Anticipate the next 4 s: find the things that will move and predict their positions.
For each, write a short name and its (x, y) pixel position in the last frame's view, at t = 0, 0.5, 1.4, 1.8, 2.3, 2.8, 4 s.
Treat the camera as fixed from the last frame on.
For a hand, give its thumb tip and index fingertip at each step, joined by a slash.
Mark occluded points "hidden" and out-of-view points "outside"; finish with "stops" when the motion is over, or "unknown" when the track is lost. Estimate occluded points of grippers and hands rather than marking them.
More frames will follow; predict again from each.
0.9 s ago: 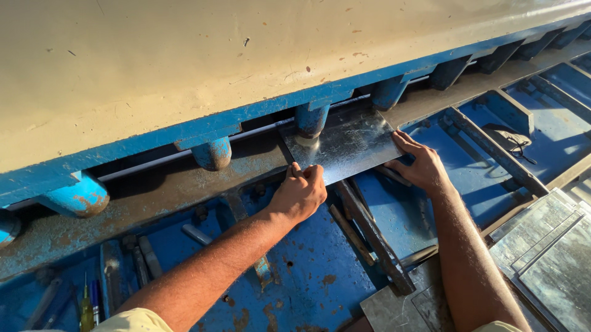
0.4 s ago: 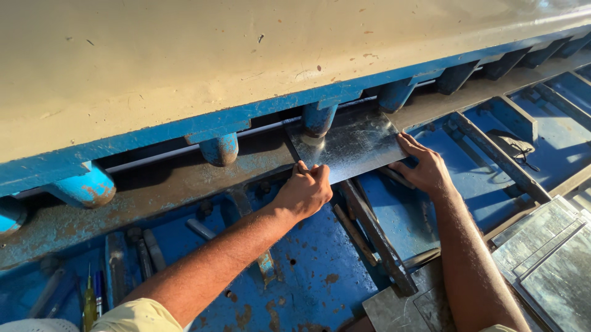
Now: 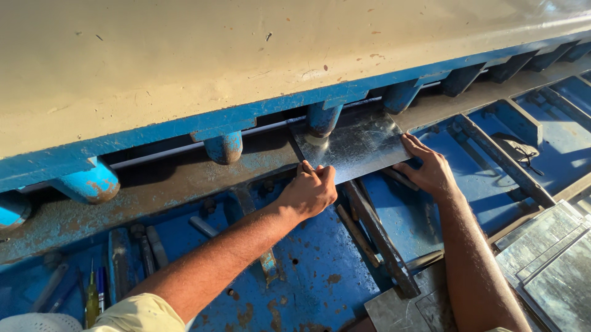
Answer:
shiny rectangular metal sheet: (353, 144) (351, 145) (347, 145) (353, 144) (353, 143) (352, 141) (339, 143)
left hand: (319, 172)/(312, 171) (316, 172)/(311, 173) (315, 173)/(308, 173) (316, 169)/(314, 167) (317, 168)/(311, 171) (316, 170)/(314, 168) (322, 185)/(318, 178)
right hand: (394, 168)/(403, 134) (394, 168)/(405, 136) (393, 167)/(404, 135) (394, 165)/(405, 133) (395, 166)/(405, 138) (396, 163)/(405, 137) (382, 158)/(399, 139)

